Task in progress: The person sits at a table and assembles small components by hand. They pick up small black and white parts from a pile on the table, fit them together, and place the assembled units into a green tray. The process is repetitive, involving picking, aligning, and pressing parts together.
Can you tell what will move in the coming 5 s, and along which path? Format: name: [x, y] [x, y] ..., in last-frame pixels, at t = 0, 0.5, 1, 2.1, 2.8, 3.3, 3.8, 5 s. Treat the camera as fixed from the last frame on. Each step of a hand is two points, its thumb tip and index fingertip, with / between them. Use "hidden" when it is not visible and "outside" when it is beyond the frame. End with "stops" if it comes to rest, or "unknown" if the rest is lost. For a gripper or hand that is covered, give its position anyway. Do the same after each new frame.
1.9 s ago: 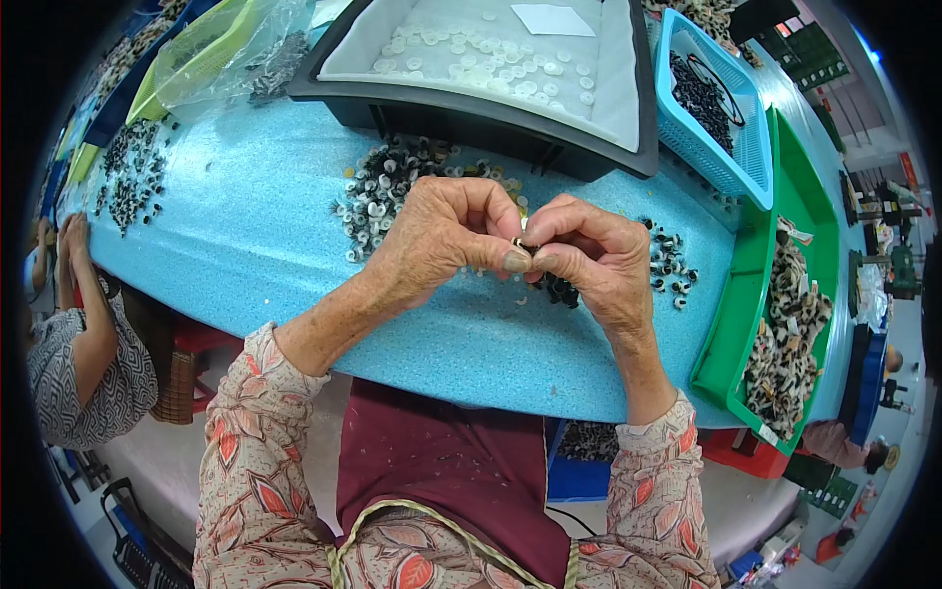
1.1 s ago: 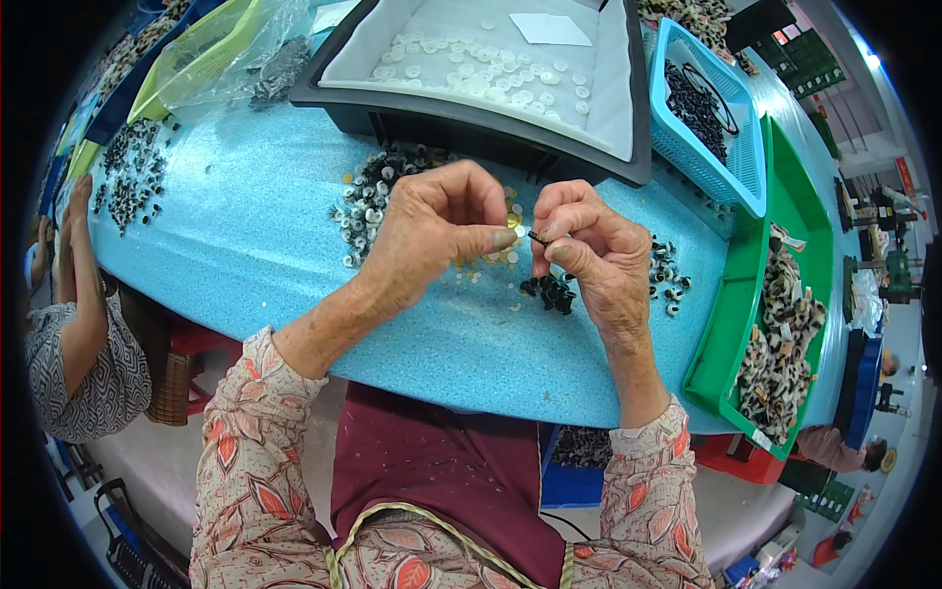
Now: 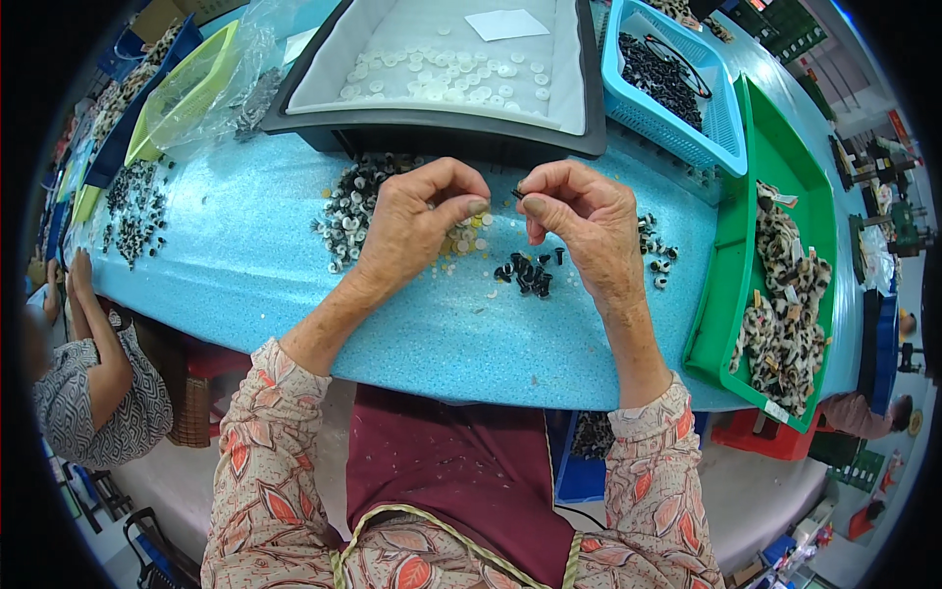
black plastic toy eye stud: [518, 193] [489, 217] [493, 213] [498, 214] [473, 230] [465, 227] [473, 227] [529, 191]
small white plastic washer: hidden hidden hidden hidden hidden [456, 234] [466, 225] [530, 192]
left hand: [482, 206]/[481, 199] [476, 196]/[478, 199] [475, 196]/[484, 200] [460, 198]/[456, 203] [371, 250]/[379, 237] [438, 231]/[445, 221] [440, 228]/[450, 221] [407, 185]/[391, 145]
right hand: [523, 202]/[523, 192] [499, 222]/[497, 213] [502, 217]/[503, 210] [493, 216]/[495, 209] [475, 226]/[477, 220] [473, 229]/[469, 222] [477, 226]/[475, 220] [537, 182]/[522, 178]

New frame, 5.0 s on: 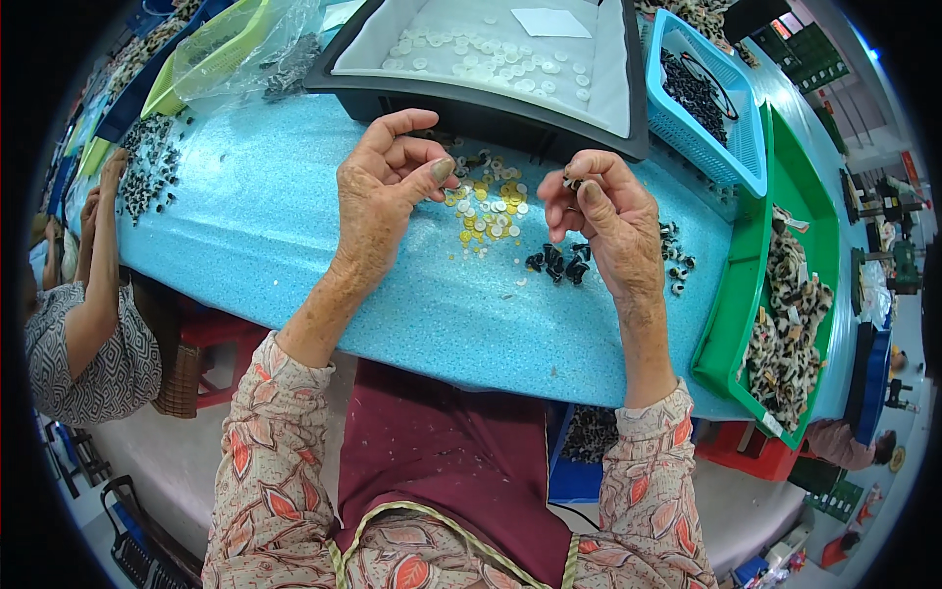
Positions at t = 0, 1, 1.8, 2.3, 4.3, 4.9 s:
black plastic toy eye stud: hidden hidden [535, 206] [509, 226] [495, 211] [492, 233]
left hand: [450, 162]/[435, 122] [474, 195]/[474, 174] [475, 232]/[480, 219] [479, 243]/[476, 232] [488, 212]/[487, 203] [493, 243]/[483, 228]
right hand: [584, 177]/[565, 171] [593, 230]/[594, 219] [539, 197]/[537, 195] [521, 229]/[509, 218] [506, 216]/[509, 207] [492, 245]/[496, 229]

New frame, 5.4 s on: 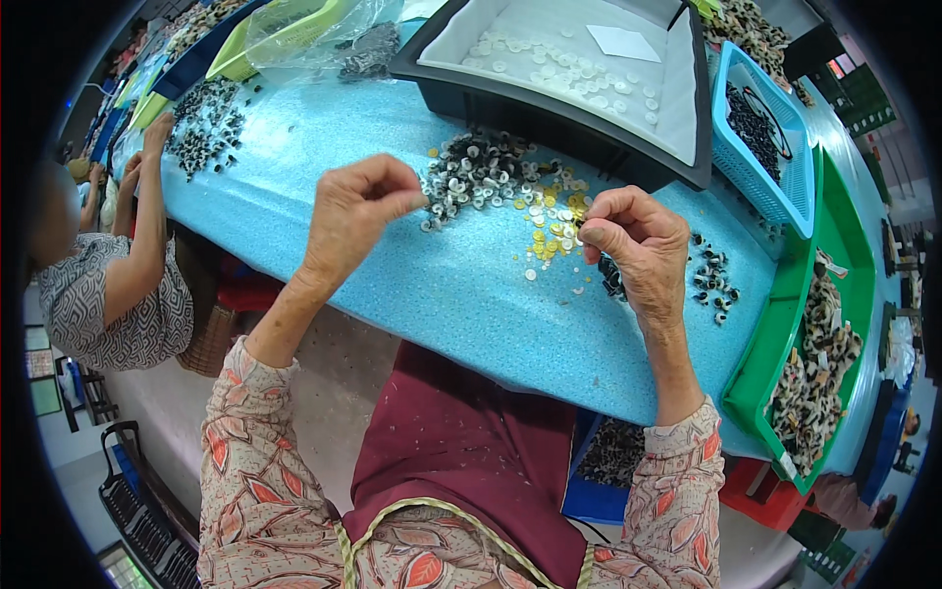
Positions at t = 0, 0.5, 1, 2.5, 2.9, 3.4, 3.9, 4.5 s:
small white plastic washer: hidden [475, 227] [509, 213] [566, 211] [569, 210] [595, 214] hidden hidden
left hand: [425, 195]/[418, 189] [462, 232]/[472, 210] [502, 210]/[503, 175] [555, 211]/[557, 174] [554, 188]/[547, 156] [520, 154]/[509, 127] [515, 164]/[506, 154] [488, 228]/[485, 218]
right hand: [583, 225]/[587, 216] [583, 224]/[579, 211] [578, 228]/[575, 211] [577, 221]/[572, 202] [583, 217]/[573, 200] [601, 209]/[592, 206] [642, 236]/[637, 230] [645, 257]/[642, 248]

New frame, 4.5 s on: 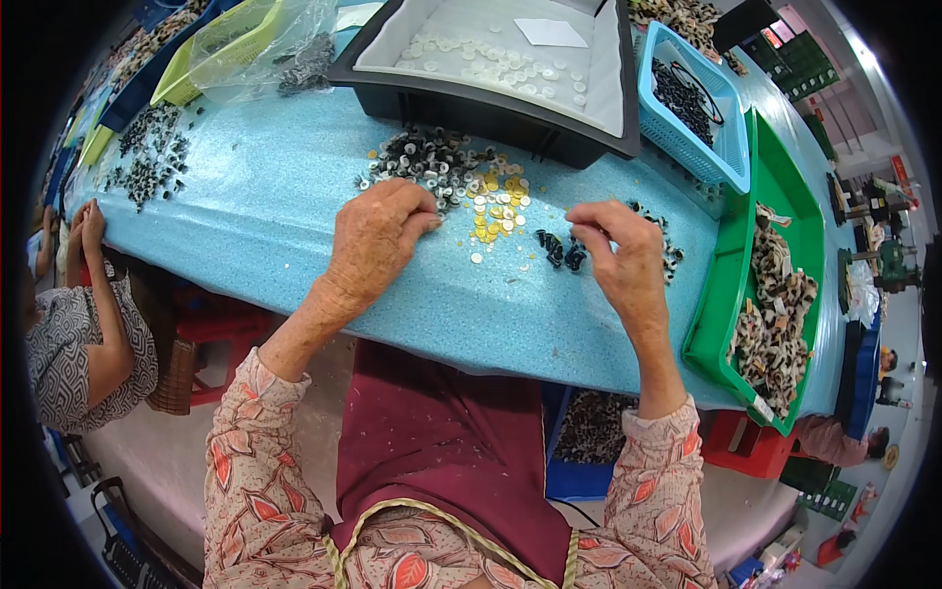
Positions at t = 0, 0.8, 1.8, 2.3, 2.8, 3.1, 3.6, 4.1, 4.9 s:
small white plastic washer: hidden [433, 192] [495, 206] [517, 193] [517, 189] [517, 193] [505, 189] stops
left hand: [429, 221]/[425, 211] [430, 193]/[433, 184] [488, 202]/[484, 201] [514, 182]/[516, 189] [515, 177]/[517, 186] [516, 180]/[520, 187] [504, 169]/[520, 184] [511, 172]/[519, 182] [506, 179]/[520, 180]
right hand: [583, 228]/[579, 220] [529, 210]/[518, 194] [539, 187]/[535, 181] [531, 199]/[528, 190] [533, 197]/[532, 190] [532, 198]/[531, 192] [533, 196]/[536, 191] [516, 203]/[519, 194] [525, 191]/[524, 185]

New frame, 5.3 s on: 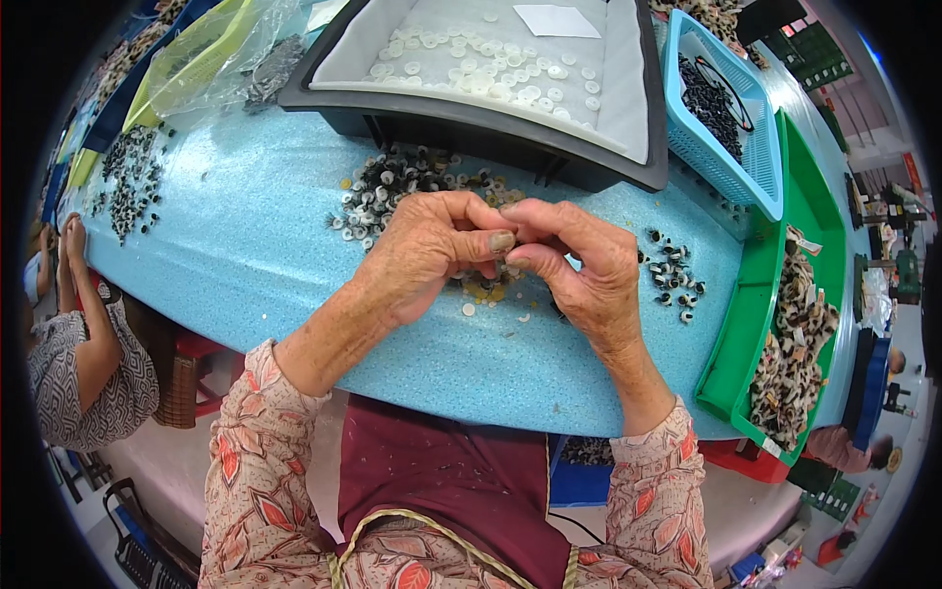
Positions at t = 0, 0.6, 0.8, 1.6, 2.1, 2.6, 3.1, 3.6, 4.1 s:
black plastic toy eye stud: [516, 231] [515, 247] [521, 241] [547, 218] [532, 235] [527, 242] hidden hidden hidden
left hand: [507, 233]/[508, 234] [498, 233]/[509, 241] [498, 248]/[501, 257] [476, 245]/[480, 235] [512, 221]/[517, 217] [518, 238]/[515, 226] [440, 245]/[437, 239] [448, 269]/[444, 259] [440, 257]/[439, 252]
right hand: [510, 250]/[514, 223] [515, 255]/[519, 232] [508, 267]/[514, 242] [551, 221]/[551, 209] [539, 238]/[540, 220] [534, 243]/[526, 222] [575, 210]/[569, 208] [615, 237]/[610, 234] [596, 277]/[594, 265]

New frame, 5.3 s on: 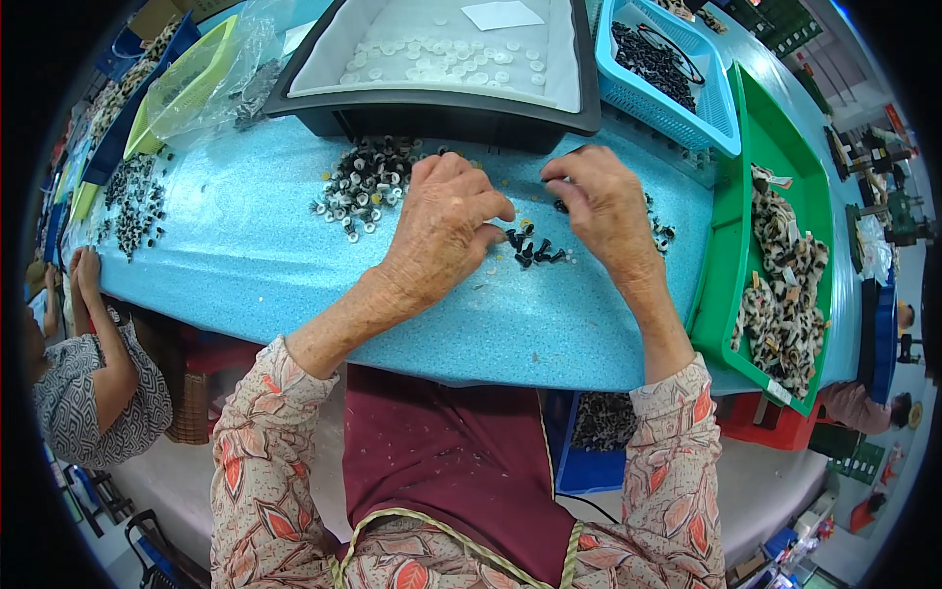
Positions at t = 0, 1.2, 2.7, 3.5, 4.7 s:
black plastic toy eye stud: hidden [484, 192] [490, 193] [471, 211] [479, 205]
left hand: [496, 227]/[502, 217] [432, 240]/[439, 225] [434, 251]/[429, 245] [447, 194]/[459, 203] [471, 225]/[465, 197]
right hand: [553, 185]/[551, 176] [485, 197]/[481, 185] [495, 200]/[491, 190] [477, 216]/[474, 202] [484, 207]/[482, 194]

